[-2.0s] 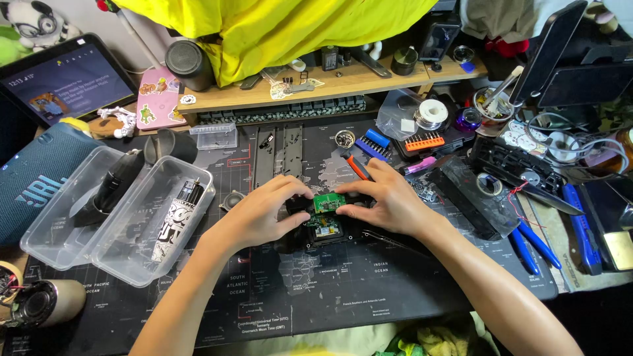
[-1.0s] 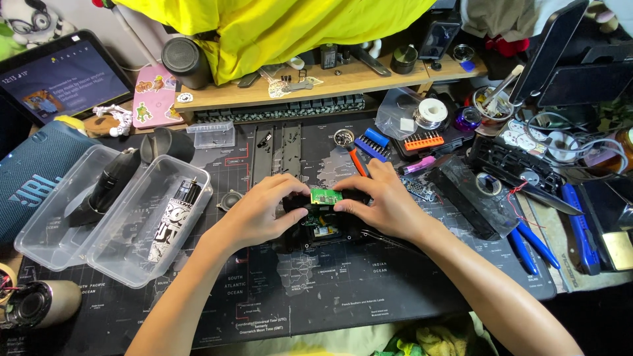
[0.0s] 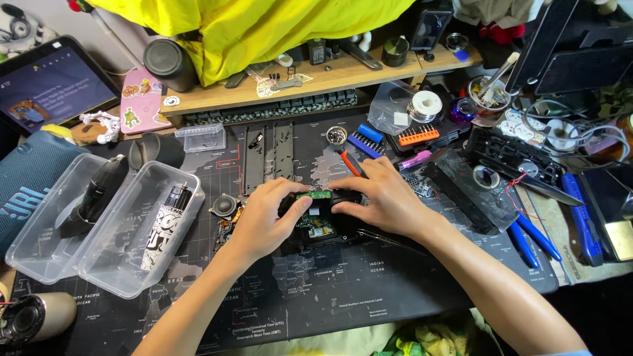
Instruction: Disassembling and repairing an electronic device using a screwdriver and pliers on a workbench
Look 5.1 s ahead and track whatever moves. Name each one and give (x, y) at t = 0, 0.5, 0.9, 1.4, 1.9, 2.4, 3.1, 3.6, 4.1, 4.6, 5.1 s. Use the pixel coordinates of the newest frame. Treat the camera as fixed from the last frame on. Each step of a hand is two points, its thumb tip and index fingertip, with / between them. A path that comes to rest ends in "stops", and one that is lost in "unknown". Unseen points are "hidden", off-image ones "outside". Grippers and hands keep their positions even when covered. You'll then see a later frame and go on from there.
black speaker housing half with green circuit board: (318, 201) (319, 201) (316, 199) (317, 199) (317, 201) (318, 211) (316, 217) (321, 219) (321, 229) (321, 227) (319, 215)
orange and black screwdriver: (352, 165) (352, 165) (352, 165) (352, 165) (352, 165) (352, 165) (352, 165) (388, 172) (399, 184) (400, 185) (411, 214)
left hand: (310, 201)/(309, 192) (308, 194)/(309, 194) (301, 188)/(304, 196) (302, 184)/(308, 185) (300, 181)/(307, 188) (295, 192)/(308, 191) (302, 208)/(314, 188) (318, 230)/(319, 209) (319, 245)/(317, 217) (314, 246)/(318, 216) (309, 255)/(321, 244)
right hand: (335, 209)/(334, 187) (334, 208)/(334, 187) (334, 208)/(333, 187) (336, 188)/(338, 179) (333, 177)/(337, 189) (333, 179)/(343, 205) (335, 183)/(334, 200) (351, 227)/(346, 193) (353, 244)/(350, 207) (352, 242)/(349, 206) (347, 240)/(349, 218)

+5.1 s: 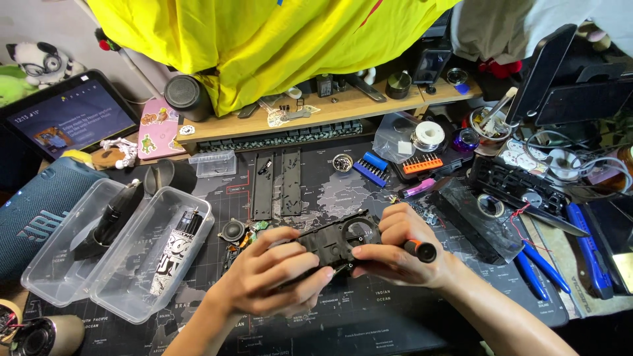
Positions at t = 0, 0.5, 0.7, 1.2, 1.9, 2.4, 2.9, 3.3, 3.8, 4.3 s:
black speaker housing half with green circuit board: (326, 245) (325, 247) (325, 247) (327, 250) (326, 226) (327, 223) (325, 223) (328, 222) (329, 236) (329, 237)
orange and black screwdriver: (416, 248) (417, 256) (419, 258) (431, 262) (413, 210) (406, 187) (400, 188) (407, 189) (425, 224) (425, 228)
left hand: (316, 286)/(328, 274) (314, 285)/(327, 278) (316, 283)/(328, 276) (319, 288)/(329, 284) (325, 259)/(324, 251) (328, 258)/(329, 245) (334, 253)/(334, 241) (336, 254)/(332, 242) (325, 268)/(331, 260) (321, 272)/(329, 267)
right hand: (354, 270)/(356, 249) (353, 266)/(357, 252) (353, 262)/(357, 252) (375, 257)/(368, 255) (358, 251)/(365, 227) (353, 225)/(361, 216) (350, 227)/(359, 222) (351, 228)/(361, 223) (360, 256)/(369, 242) (361, 261)/(370, 246)

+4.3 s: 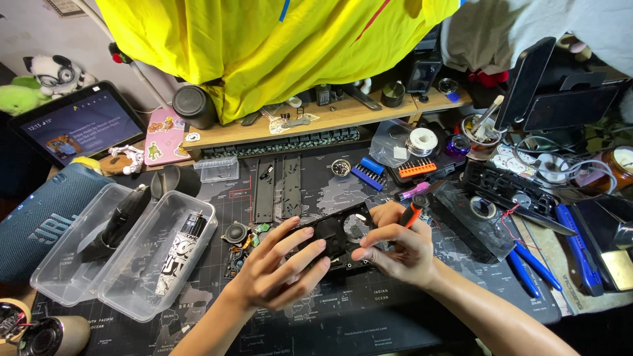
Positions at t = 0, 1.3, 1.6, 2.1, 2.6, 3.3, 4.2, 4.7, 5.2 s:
black speaker housing half with green circuit board: (326, 235) (263, 185) (264, 185) (287, 189) (317, 213) stops
orange and black screwdriver: (410, 217) (345, 205) stops
metal tweezers: (380, 260) (380, 260) (380, 260) (386, 207) (362, 213) (363, 221) (361, 221) (361, 221) (366, 218)
left hand: (319, 268)/(327, 263) (241, 197)/(250, 187) (233, 194)/(249, 183) (295, 224)/(277, 194) (311, 237)/(318, 216) (316, 237)/(319, 221) stops
right hand: (357, 257)/(366, 244) (343, 227)/(344, 217) (367, 277)/(375, 251) (366, 202)/(360, 201) (352, 216)/(351, 204) (346, 220)/(349, 217) (343, 223)/(350, 222) (342, 224)/(349, 221) (346, 219)/(346, 219)

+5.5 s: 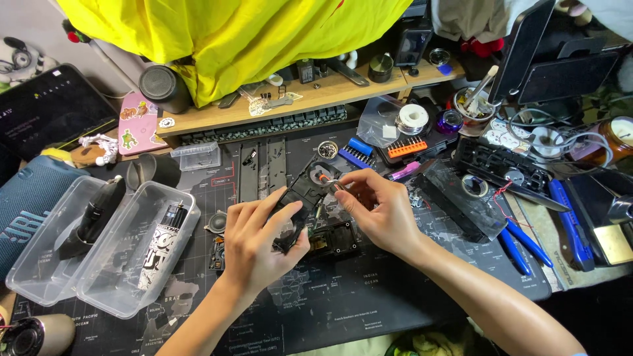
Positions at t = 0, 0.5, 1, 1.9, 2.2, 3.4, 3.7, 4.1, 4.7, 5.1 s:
black speaker housing half with green circuit board: (302, 198) (303, 202) (312, 198) (313, 204) (313, 204) (313, 201) (315, 202) (309, 203) (323, 189) (319, 203)
metal tweezers: (351, 191) (361, 202) (361, 202) (365, 196) (367, 191) (362, 193) (357, 200) (357, 197) (372, 180) (359, 189)
left hand: (301, 225)/(299, 206) (293, 222)/(292, 194) (307, 227)/(305, 197) (306, 224)/(303, 205) (305, 225)/(301, 208) (303, 222)/(301, 209) (305, 224)/(303, 211) (302, 223)/(300, 215) (305, 217)/(303, 196) (309, 225)/(309, 204)
right hand: (337, 196)/(340, 186) (326, 218)/(340, 193) (328, 210)/(337, 196) (327, 208)/(349, 203) (323, 209)/(356, 198) (327, 212)/(349, 185) (328, 219)/(329, 176) (325, 216)/(328, 179) (339, 191)/(349, 164) (323, 202)/(333, 172)

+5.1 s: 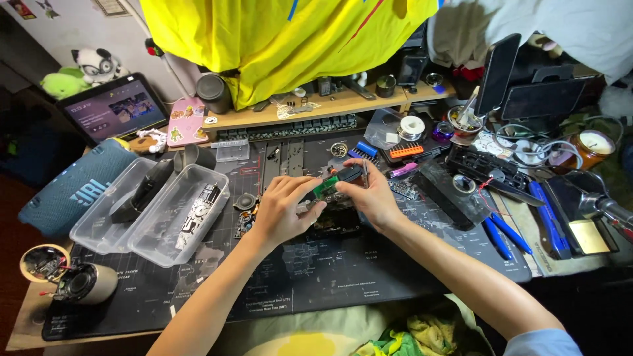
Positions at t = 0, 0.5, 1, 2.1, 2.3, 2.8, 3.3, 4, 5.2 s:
black speaker housing half with green circuit board: (331, 184) (300, 166) (283, 156) (314, 143) hidden hidden hidden (313, 152) (313, 152)
black speaker housing half with battery: (331, 223) (331, 223) (331, 223) (331, 223) (331, 223) (331, 223) (331, 223) (331, 223) (347, 190)
orange and black screwdriver: (356, 193) (356, 193) (356, 193) (356, 193) (356, 193) (356, 193) (365, 171) (375, 162) (368, 163)
metal tweezers: (365, 176) (360, 169) (351, 178) (393, 173) (391, 176) hidden hidden hidden (363, 191)
left hand: (322, 201)/(323, 181) (300, 193)/(295, 155) (295, 180)/(271, 153) (328, 150)/(303, 130) (337, 151)/(336, 131) (334, 152)/(338, 139) (342, 161)/(339, 143) (350, 150)/(356, 139) (231, 210)/(235, 201)
right hand: (334, 185)/(344, 162) (330, 193)/(340, 148) (344, 191)/(347, 176) (367, 187)/(364, 164) (366, 189)/(362, 166) (386, 154)/(379, 146) (370, 179)/(375, 171) (380, 170)/(384, 164) (359, 218)/(373, 192)

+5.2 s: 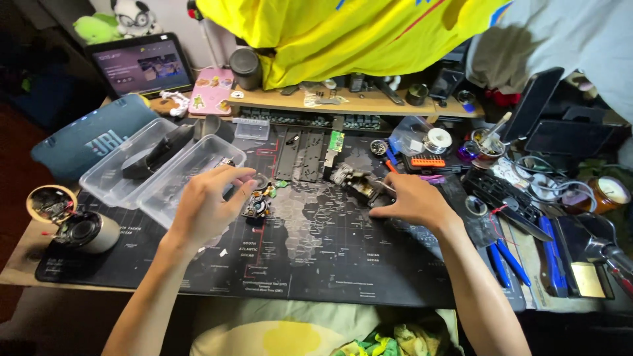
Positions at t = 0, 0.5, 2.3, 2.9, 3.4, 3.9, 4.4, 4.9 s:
black speaker housing half with battery: (362, 186) (362, 166) stops
orange and black screwdriver: (392, 167) (392, 167) hidden (393, 167) (407, 162) (420, 146) (509, 126) (461, 139)
metal tweezers: (387, 188) (375, 177) (341, 208) stops
beige cylindrical speaker with open cap: (91, 232) (91, 232) hidden (342, 248) (341, 240) stops
right hand: (369, 215)/(386, 193) (353, 188)/(378, 170) (360, 178)/(363, 169) (392, 170)/(400, 167) (379, 166)/(402, 134) (415, 150)/(434, 136) (517, 124)/(541, 111) (447, 151)/(440, 150)

